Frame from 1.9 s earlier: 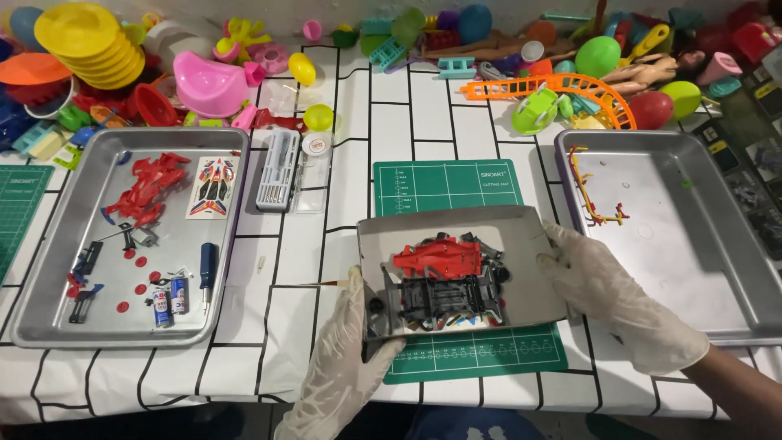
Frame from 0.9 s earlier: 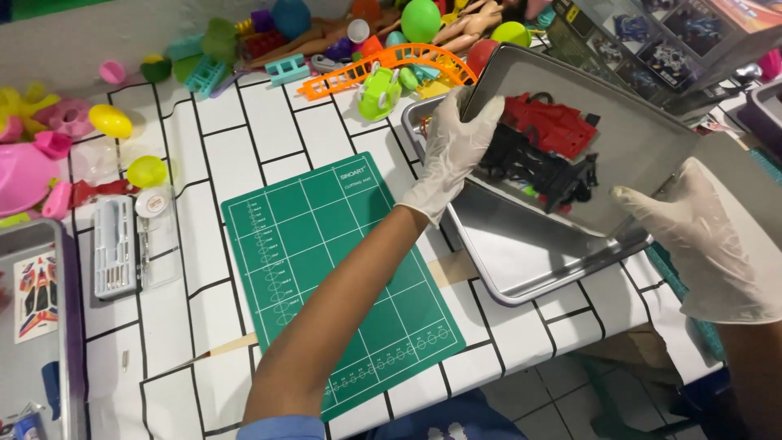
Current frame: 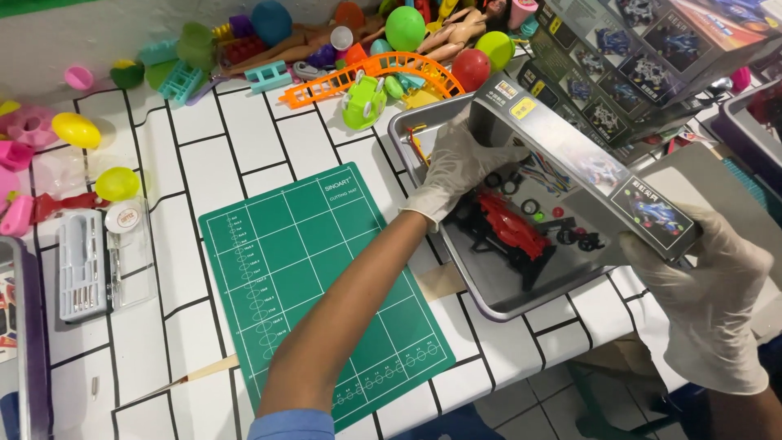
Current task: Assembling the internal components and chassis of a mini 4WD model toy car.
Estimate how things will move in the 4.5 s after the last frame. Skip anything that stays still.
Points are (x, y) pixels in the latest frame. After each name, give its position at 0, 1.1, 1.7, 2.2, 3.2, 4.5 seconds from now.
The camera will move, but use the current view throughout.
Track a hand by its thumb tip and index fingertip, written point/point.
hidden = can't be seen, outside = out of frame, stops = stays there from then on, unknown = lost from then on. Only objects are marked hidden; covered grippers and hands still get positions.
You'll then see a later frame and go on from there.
gray cardboard kit box: (584, 165) (622, 139) (265, 140) (295, 165) (270, 136) (269, 145)
red car body shell: (510, 224) (510, 224) (510, 224) (516, 211) (550, 190) (526, 196)
blue, yellow and black sticker sheet: (545, 175) hidden (247, 169) (279, 184) (259, 156) (259, 154)
left hand: (528, 151)/(505, 98) (540, 95)/(494, 46) (211, 160)/(173, 176) (297, 217)/(212, 215) (269, 182)/(202, 173) (504, 208)/(483, 201)
right hand: (625, 237)/(659, 205) (679, 210)/(741, 187) (527, 269)/(531, 208) (548, 247)/(540, 194) (559, 216)/(566, 188) (521, 223)/(525, 180)

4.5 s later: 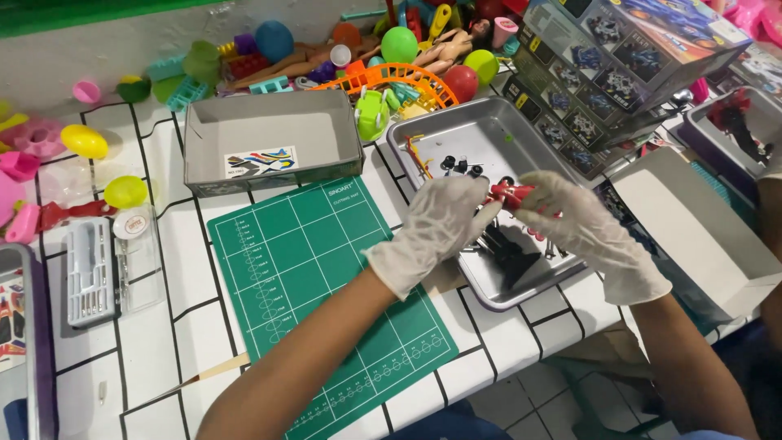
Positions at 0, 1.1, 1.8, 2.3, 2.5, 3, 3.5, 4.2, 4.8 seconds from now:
red car body shell: (516, 197) (437, 252) (322, 315) (328, 316) (333, 318) (320, 307) (328, 310) (317, 312) (315, 309)
left hand: (498, 207)/(477, 201) (393, 245)/(390, 240) (333, 318)/(325, 307) (346, 350)/(311, 295) (345, 347)/(321, 300) (341, 337)/(309, 287) (336, 331)/(307, 294) (330, 329)/(305, 296) (327, 331)/(305, 289)
right hand: (513, 221)/(515, 182) (449, 284)/(441, 232) (341, 329)/(331, 300) (363, 329)/(329, 283) (368, 329)/(343, 295) (348, 295)/(330, 269) (358, 319)/(337, 282) (348, 314)/(325, 285) (329, 296)/(329, 273)

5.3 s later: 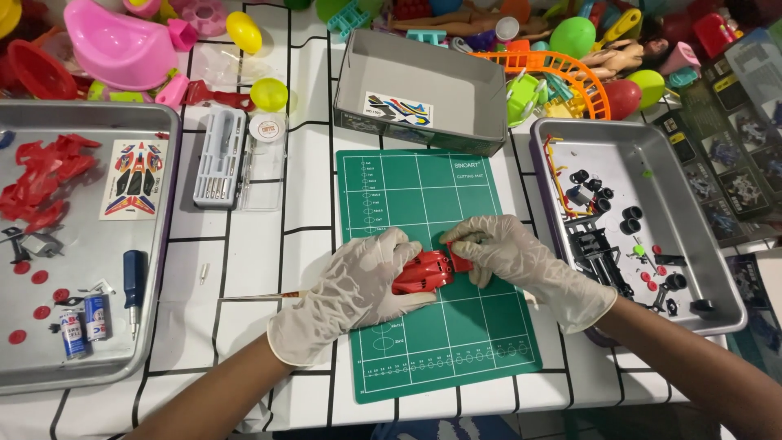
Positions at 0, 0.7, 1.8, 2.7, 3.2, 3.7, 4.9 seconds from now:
red car body shell: (423, 273) (422, 272) (419, 273) (420, 271) (423, 263) (453, 295) (444, 379)
left hand: (430, 300)/(419, 251) (429, 302)/(418, 252) (430, 297)/(414, 260) (434, 289)/(411, 255) (427, 262)/(427, 251) (457, 303)/(443, 261) (459, 376)/(438, 365)
right hand: (453, 247)/(446, 241) (460, 271)/(443, 237) (467, 278)/(449, 250) (462, 283)/(448, 269) (459, 298)/(446, 244) (470, 293)/(455, 263) (463, 388)/(473, 380)

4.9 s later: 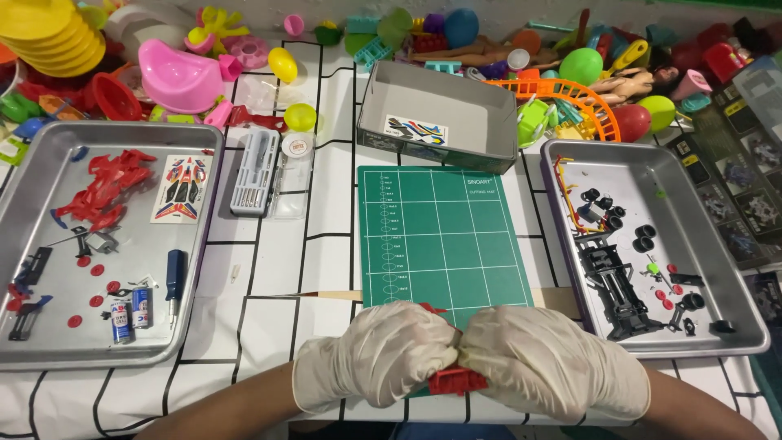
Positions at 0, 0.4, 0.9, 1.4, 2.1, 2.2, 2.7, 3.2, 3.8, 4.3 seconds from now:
red car body shell: (450, 367) (459, 319) (542, 345) (721, 229) (679, 221) stops
small black wheel: hidden hidden hidden hidden hidden hidden hidden (613, 202) (633, 190) (481, 273)
left hand: (466, 372)/(447, 363) (463, 318)/(460, 290) (494, 322)/(501, 307) (473, 315)/(474, 257) (471, 312)/(474, 256) (469, 310)/(474, 256) (467, 310)/(470, 258) (469, 309)/(469, 260) (470, 307)/(468, 262) (478, 284)/(472, 267)
right hand: (468, 378)/(479, 373) (494, 312)/(485, 290) (519, 382)/(531, 328) (702, 249)/(723, 250) (666, 266)/(657, 246) (653, 258)/(656, 237) (646, 258)/(644, 236) (606, 215)/(600, 199) (638, 201)/(632, 180) (489, 281)/(482, 259)

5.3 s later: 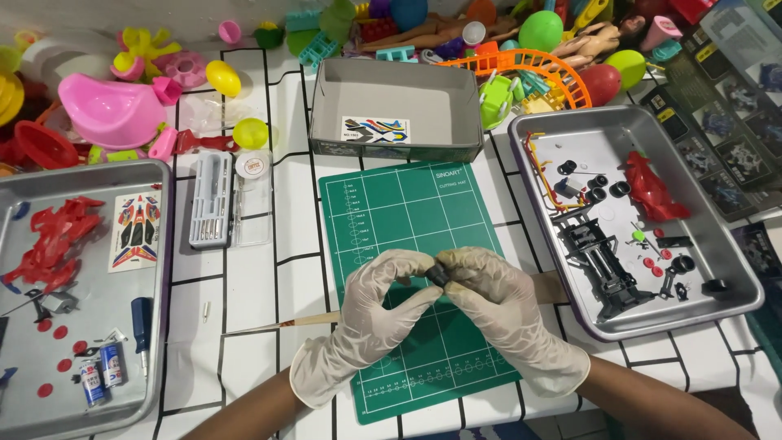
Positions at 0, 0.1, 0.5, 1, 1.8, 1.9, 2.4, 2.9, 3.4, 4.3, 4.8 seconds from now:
small black wheel: (437, 275) (438, 276) (434, 277) (439, 277) (440, 276) (438, 276) (442, 281) (441, 287) (441, 291) (447, 290) (438, 282)
left hand: (442, 288)/(431, 266) (442, 288)/(432, 267) (439, 289)/(434, 269) (438, 289)/(429, 280) (438, 292)/(430, 267) (436, 292)/(426, 260) (438, 298)/(432, 267) (439, 303)/(433, 279) (438, 301)/(434, 282) (442, 299)/(437, 272) (440, 295)/(433, 272)
right hand: (446, 290)/(447, 259) (448, 291)/(449, 261) (442, 292)/(448, 277) (450, 292)/(452, 268) (452, 290)/(457, 269) (450, 286)/(453, 271) (447, 291)/(454, 267) (495, 319)/(475, 280) (501, 299)/(458, 269) (446, 297)/(451, 281) (446, 297)/(445, 271)

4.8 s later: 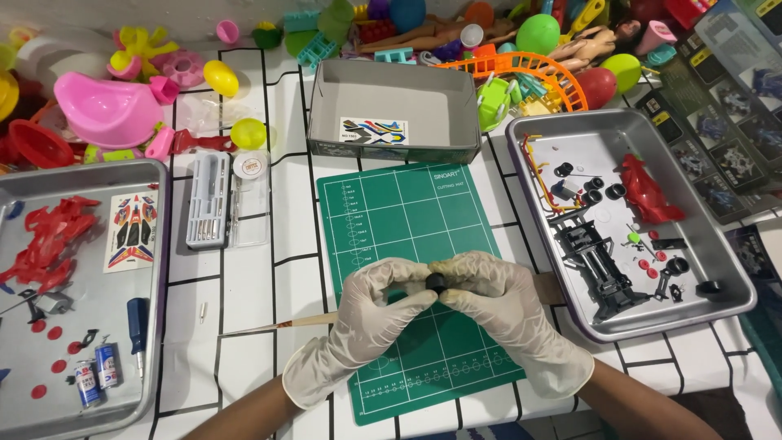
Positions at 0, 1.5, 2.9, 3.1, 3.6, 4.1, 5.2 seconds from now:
small black wheel: (435, 282) (642, 225) (609, 226) stops
small black wheel: (615, 192) (615, 192) (621, 181) (550, 249) (427, 273) (425, 265) (430, 271)
left hand: (437, 296)/(430, 273) (446, 304)/(443, 274) (444, 302)/(444, 279) (442, 304)/(443, 275) (427, 276)/(423, 260) (424, 277)/(418, 259) (434, 288)/(421, 256)
right hand: (443, 298)/(441, 272) (634, 227)/(642, 206) (613, 195)/(614, 170) (545, 266)/(541, 233) (428, 284)/(421, 262) (431, 282)/(429, 250) (435, 285)/(434, 258)

